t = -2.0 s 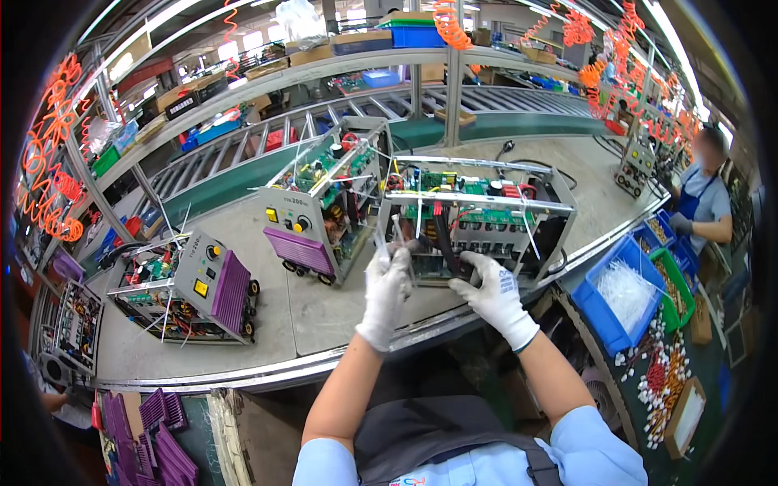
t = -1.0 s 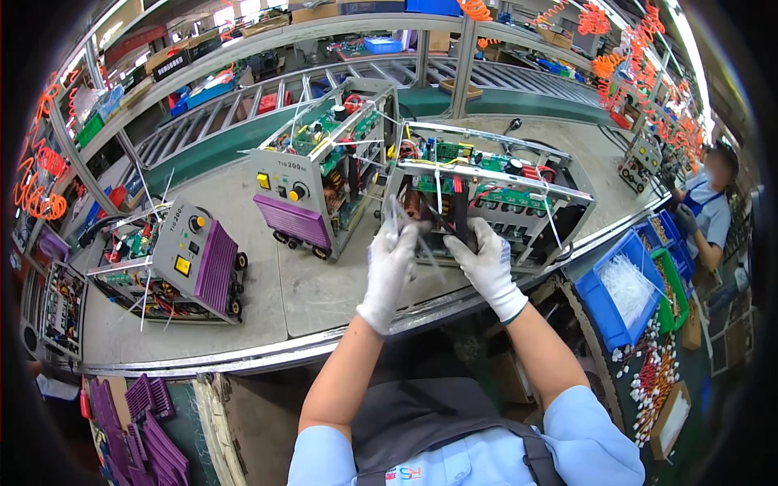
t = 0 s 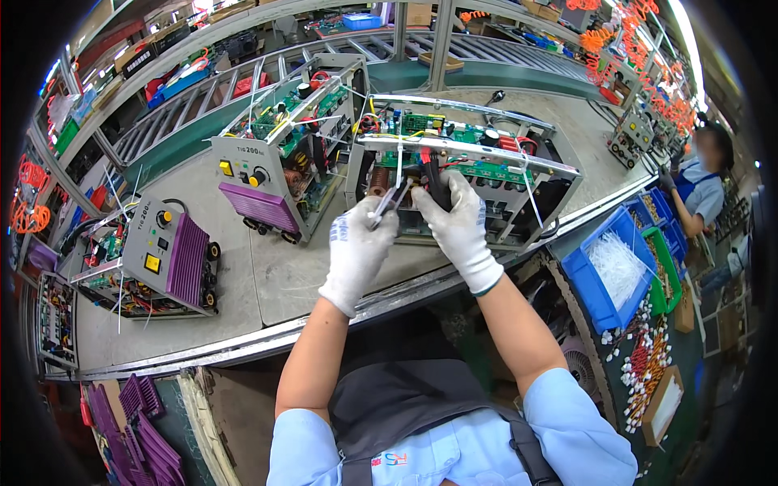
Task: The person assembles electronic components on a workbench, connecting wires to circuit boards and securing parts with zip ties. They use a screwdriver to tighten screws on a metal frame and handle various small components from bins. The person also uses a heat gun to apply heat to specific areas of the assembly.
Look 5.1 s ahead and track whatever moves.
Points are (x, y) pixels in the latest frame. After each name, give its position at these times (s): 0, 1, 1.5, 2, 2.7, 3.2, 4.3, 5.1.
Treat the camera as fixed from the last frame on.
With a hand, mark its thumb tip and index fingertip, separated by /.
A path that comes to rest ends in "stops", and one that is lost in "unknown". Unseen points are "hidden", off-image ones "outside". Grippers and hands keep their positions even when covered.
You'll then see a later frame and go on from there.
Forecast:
bunch of white zip ties: (384, 207) (396, 180) (393, 172) (393, 170) (404, 165) (402, 165) (419, 218) (405, 199)
black sleeved cable bundle: (436, 186) (441, 205) (435, 204) (428, 202) (449, 212) (450, 215) (432, 209) (432, 201)
left hand: (393, 214)/(391, 217) (422, 188)/(422, 186) (410, 177)/(404, 179) (409, 181)/(402, 182) (430, 184)/(431, 181) (425, 185)/(425, 180) (424, 210)/(437, 187) (412, 203)/(413, 199)
right hand: (416, 191)/(425, 193) (441, 140)/(445, 136) (459, 173)/(451, 159) (447, 167)/(443, 168) (444, 183)/(447, 173) (436, 190)/(433, 177) (420, 226)/(440, 219) (417, 207)/(435, 208)

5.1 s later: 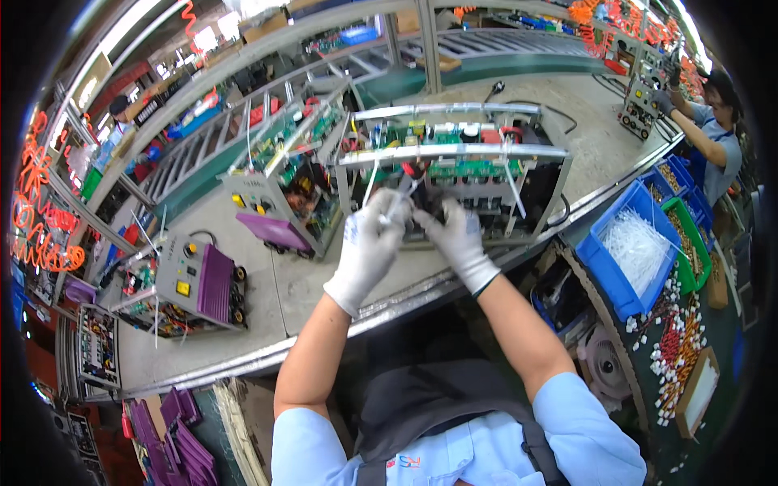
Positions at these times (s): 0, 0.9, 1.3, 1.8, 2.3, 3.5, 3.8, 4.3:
bunch of white zip ties: (395, 209) (422, 288) (428, 296) (442, 287) (447, 316) (416, 245) (418, 236) hidden
left hand: (402, 212)/(404, 208) (444, 286)/(453, 287) (409, 261)/(425, 274) (448, 297)/(458, 306) (456, 328)/(456, 336) (428, 228)/(432, 228) (429, 222)/(431, 226) (418, 229)/(421, 223)
right hand: (417, 214)/(437, 212) (498, 240)/(493, 235) (443, 329)/(435, 319) (452, 287)/(447, 271) (516, 254)/(508, 243) (453, 203)/(451, 192) (449, 214)/(446, 211) (432, 220)/(431, 209)

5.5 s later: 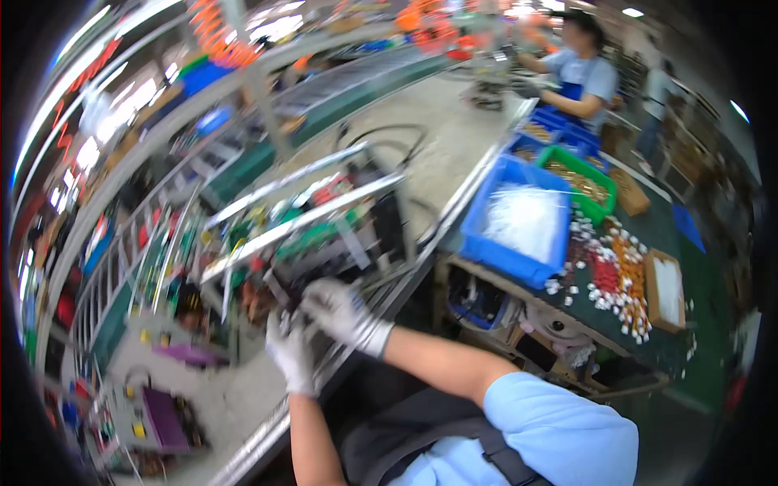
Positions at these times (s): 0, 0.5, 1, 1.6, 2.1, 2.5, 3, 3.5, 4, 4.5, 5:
bunch of white zip ties: hidden (298, 321) (306, 311) (306, 309) (346, 350) (298, 361) (386, 325) (325, 294) (380, 92) (448, 83) (414, 78)
open welder chassis with green circuit board: (492, 80) (492, 80) (492, 80) (492, 80) (492, 80) (492, 80) (492, 80) (492, 80) (492, 80) (492, 80) (452, 94)
white zip tie: hidden (314, 299) (312, 300) (303, 309) (296, 317) (296, 317) (296, 317) hidden hidden hidden hidden
white zip tie: hidden hidden hidden hidden hidden (374, 313) (421, 307) (486, 223) (525, 165) hidden hidden
left hand: (302, 312)/(294, 305) (311, 309)/(313, 308) (317, 301)/(315, 303) (313, 307)/(313, 315) (344, 352)/(336, 340) (320, 351)/(317, 337) (399, 319)/(394, 307) (328, 277)/(341, 257) (373, 90)/(385, 80) (444, 85)/(441, 83) (426, 76)/(421, 80)
right hand: (308, 301)/(311, 296) (321, 289)/(316, 287) (319, 292)/(315, 289) (332, 293)/(325, 302) (348, 345)/(341, 337) (406, 320)/(399, 312) (448, 310)/(444, 310) (547, 231)/(540, 220) (503, 133)/(504, 135) (494, 83)/(493, 90) (468, 70)/(481, 73)

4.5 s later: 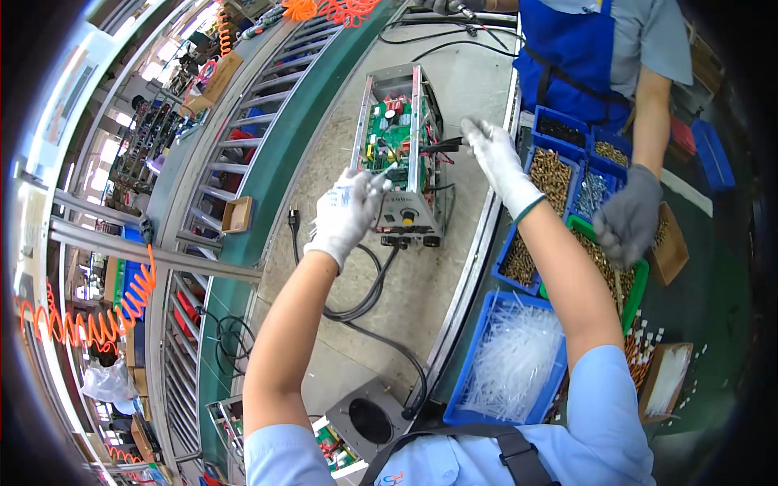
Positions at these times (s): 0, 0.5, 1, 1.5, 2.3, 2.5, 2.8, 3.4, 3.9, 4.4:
bunch of white zip ties: (381, 180) (328, 187) (367, 180) (293, 249) (426, 133) (434, 126) (442, 121) (438, 124) hidden hidden
open welder chassis with green circuit board: (399, 152) (399, 156) (401, 155) (361, 212) (367, 188) (371, 187) (373, 177) (371, 177) (365, 187) (364, 203)
left hand: (376, 194)/(370, 186) (344, 175)/(339, 176) (368, 159)/(372, 169) (313, 229)/(319, 223) (423, 138)/(418, 141) (431, 133)/(429, 136) (434, 131)/(432, 126) (432, 129)/(430, 121) (421, 132)/(418, 132) (415, 159)/(415, 153)
right hand: (460, 124)/(460, 125) (410, 95)/(431, 79) (445, 191)/(437, 182) (428, 208)/(438, 194) (419, 198)/(443, 166) (432, 176)/(443, 160) (443, 167)/(449, 152) (439, 168)/(447, 152) (446, 166)/(455, 143) (453, 130)/(437, 144)

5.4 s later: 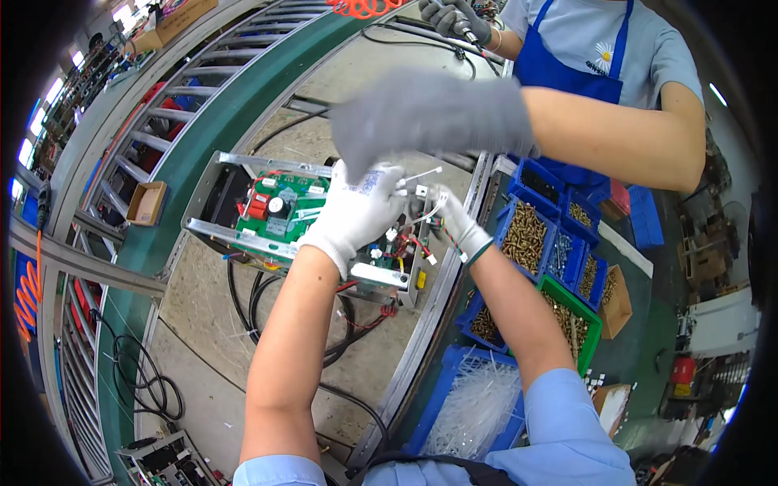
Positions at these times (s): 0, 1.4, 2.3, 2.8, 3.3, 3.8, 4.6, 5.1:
bunch of white zip ties: (411, 180) (128, 130) (333, 135) (422, 154) (422, 142) stops
open welder chassis with green circuit board: (310, 225) (319, 210) (324, 205) (318, 199) (323, 191) (321, 190) (337, 187) (324, 192)
left hand: (401, 191)/(402, 178) (152, 122)/(179, 114) (402, 169)/(402, 156) (412, 167)/(409, 154) (404, 160)/(406, 142) (405, 153)/(404, 150) (401, 153)/(401, 146) (407, 159)/(407, 146)
right hand: (422, 185)/(414, 190) (432, 166)/(425, 175) (411, 179)/(408, 176) (421, 201)/(425, 204) (419, 202)/(425, 201) (424, 197)/(425, 200) (426, 204)/(433, 200) (426, 201)/(427, 196)

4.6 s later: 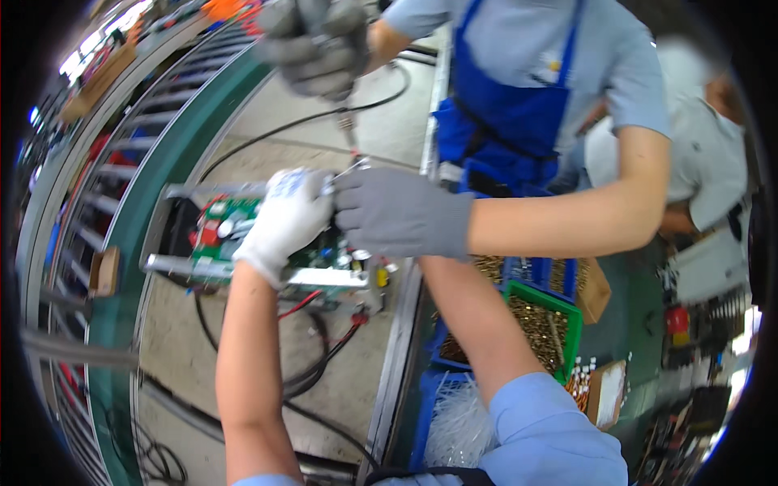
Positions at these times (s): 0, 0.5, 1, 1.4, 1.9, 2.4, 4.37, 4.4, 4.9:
bunch of white zip ties: (344, 173) (348, 175) (347, 176) (348, 177) (349, 174) (340, 181) (360, 186) stops
left hand: (328, 189)/(329, 180) (335, 194)/(334, 179) (334, 193)/(334, 177) (334, 193)/(335, 179) (333, 193)/(335, 177) (331, 192)/(333, 178) (348, 197)/(347, 183) (349, 198)/(347, 183) (347, 202)/(351, 176)
right hand: (362, 240)/(370, 235) (364, 235)/(364, 229) (365, 211)/(356, 205) (365, 227)/(358, 219) (364, 231)/(356, 222) (368, 219)/(367, 212) (385, 181)/(375, 193) (385, 181)/(376, 193) (375, 177)/(372, 183)

